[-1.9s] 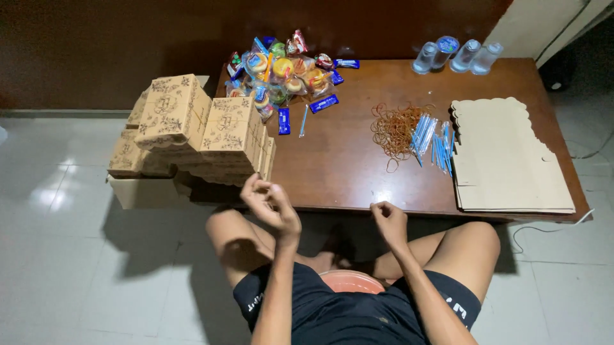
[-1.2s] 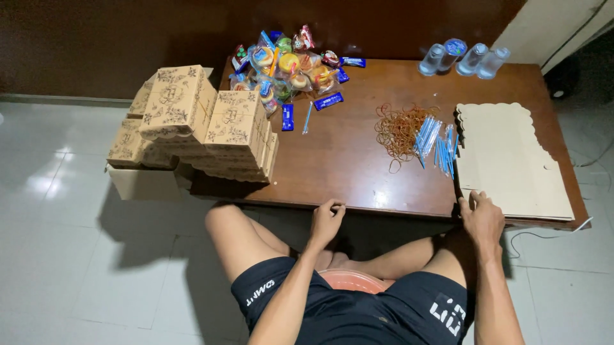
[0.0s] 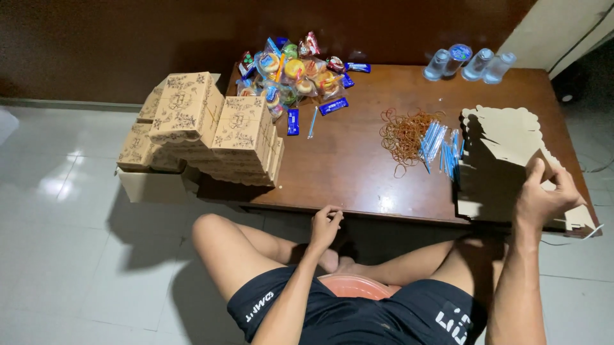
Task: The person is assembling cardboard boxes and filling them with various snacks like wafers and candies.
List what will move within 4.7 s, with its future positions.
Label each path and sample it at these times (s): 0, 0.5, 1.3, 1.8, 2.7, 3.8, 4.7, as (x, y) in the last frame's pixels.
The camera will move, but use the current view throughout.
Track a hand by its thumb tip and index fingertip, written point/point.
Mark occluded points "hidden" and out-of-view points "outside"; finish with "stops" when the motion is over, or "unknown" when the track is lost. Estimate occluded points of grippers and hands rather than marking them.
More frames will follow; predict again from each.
tan cardboard box blank: (523, 165) (535, 163) (512, 167) (509, 159) (519, 145) (529, 157) (609, 152)
left hand: (339, 213)/(343, 212) (342, 211)/(345, 210) (346, 215)/(350, 213) (340, 214)/(344, 214) (340, 214)/(344, 214) (432, 241)/(444, 217) (465, 233)/(476, 206)
right hand: (544, 166)/(537, 181) (597, 209)/(595, 203) (529, 204)/(531, 208) (514, 200)/(528, 217) (545, 194)/(543, 183) (527, 201)/(537, 197) (595, 209)/(604, 208)

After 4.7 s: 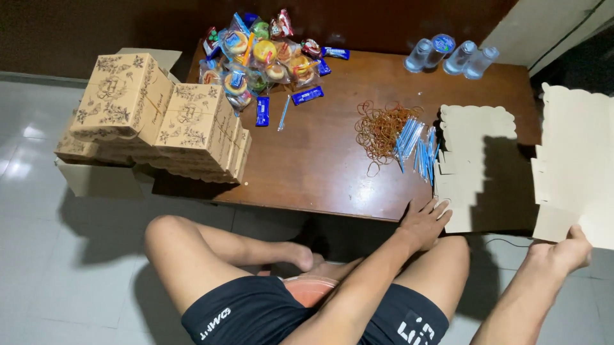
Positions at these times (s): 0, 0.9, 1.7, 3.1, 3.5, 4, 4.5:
tan cardboard box blank: (587, 165) (340, 168) (331, 177) (337, 178) stops
left hand: (438, 238)/(450, 211) (295, 200)/(298, 201) (301, 208)/(286, 203) (319, 210)/(315, 203) (293, 203)/(294, 198) (287, 203)/(275, 197) (298, 204)/(298, 203)
right hand: (567, 223)/(575, 222) (345, 200)/(346, 203) (309, 241)/(315, 205) (322, 223)/(322, 212) (322, 219)/(320, 213) stops

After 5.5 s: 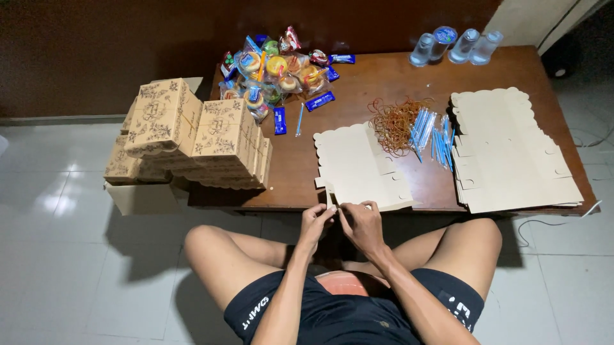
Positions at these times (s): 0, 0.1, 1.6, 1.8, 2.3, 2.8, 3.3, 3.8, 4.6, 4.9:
right hand: (341, 212)/(339, 207) (341, 212)/(339, 208) (340, 213)/(338, 208) (340, 213)/(339, 209) (339, 214)/(335, 209) (336, 213)/(335, 207) (335, 216)/(339, 203) (330, 220)/(333, 205) (338, 216)/(334, 211) (336, 216)/(334, 210)

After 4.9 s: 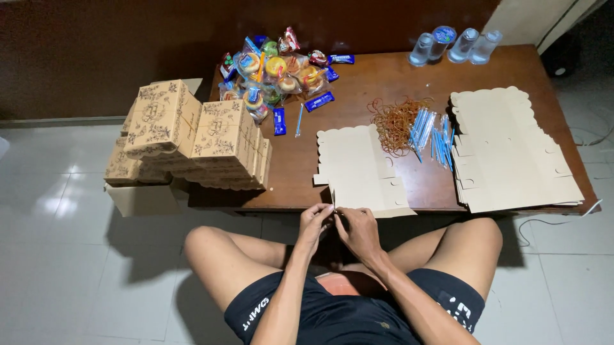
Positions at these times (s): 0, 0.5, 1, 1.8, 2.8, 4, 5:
tan cardboard box blank: (356, 172) (356, 172) (356, 172) (357, 172) (354, 172) (341, 173) (335, 174)
left hand: (334, 207)/(334, 207) (333, 207)/(332, 205) (332, 206)/(332, 204) (336, 208)/(334, 202) (337, 209)/(331, 200) (352, 221)/(353, 216) (347, 214)/(343, 215)
right hand: (336, 216)/(334, 211) (335, 218)/(335, 208) (335, 219)/(334, 207) (334, 222)/(336, 205) (341, 223)/(339, 208) (364, 224)/(357, 203) (363, 210)/(379, 188)

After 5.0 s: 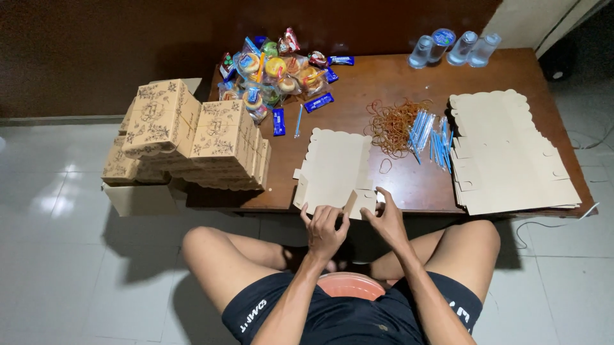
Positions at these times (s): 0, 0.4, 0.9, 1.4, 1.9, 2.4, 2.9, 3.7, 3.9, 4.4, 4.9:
right hand: (362, 210)/(378, 189) (351, 209)/(366, 189) (350, 208)/(361, 195) (351, 208)/(360, 200) (353, 206)/(358, 203) (353, 207)/(357, 207) (353, 208)/(361, 206) (354, 204)/(357, 204) (353, 203)/(354, 205) (351, 203)/(349, 206) (350, 205)/(351, 209)

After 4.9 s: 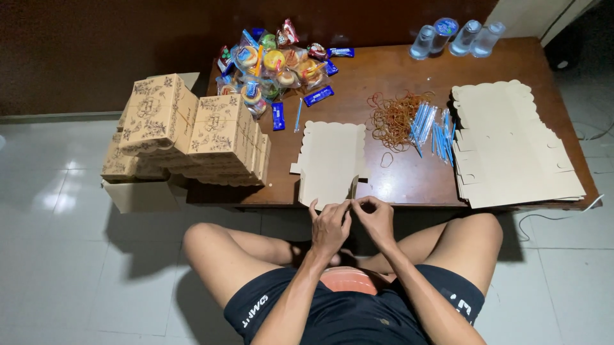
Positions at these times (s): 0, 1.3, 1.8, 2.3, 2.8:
tan cardboard box blank: (330, 168) (334, 172) (342, 169) stops
left hand: (347, 213)/(349, 203) (335, 208)/(328, 186) (323, 196)/(312, 181) (338, 198)/(320, 189) (332, 197)/(316, 189)
right hand: (351, 200)/(352, 204) (360, 207)/(365, 214) (376, 199)/(381, 206) (375, 194)/(381, 202) (379, 197)/(383, 197)

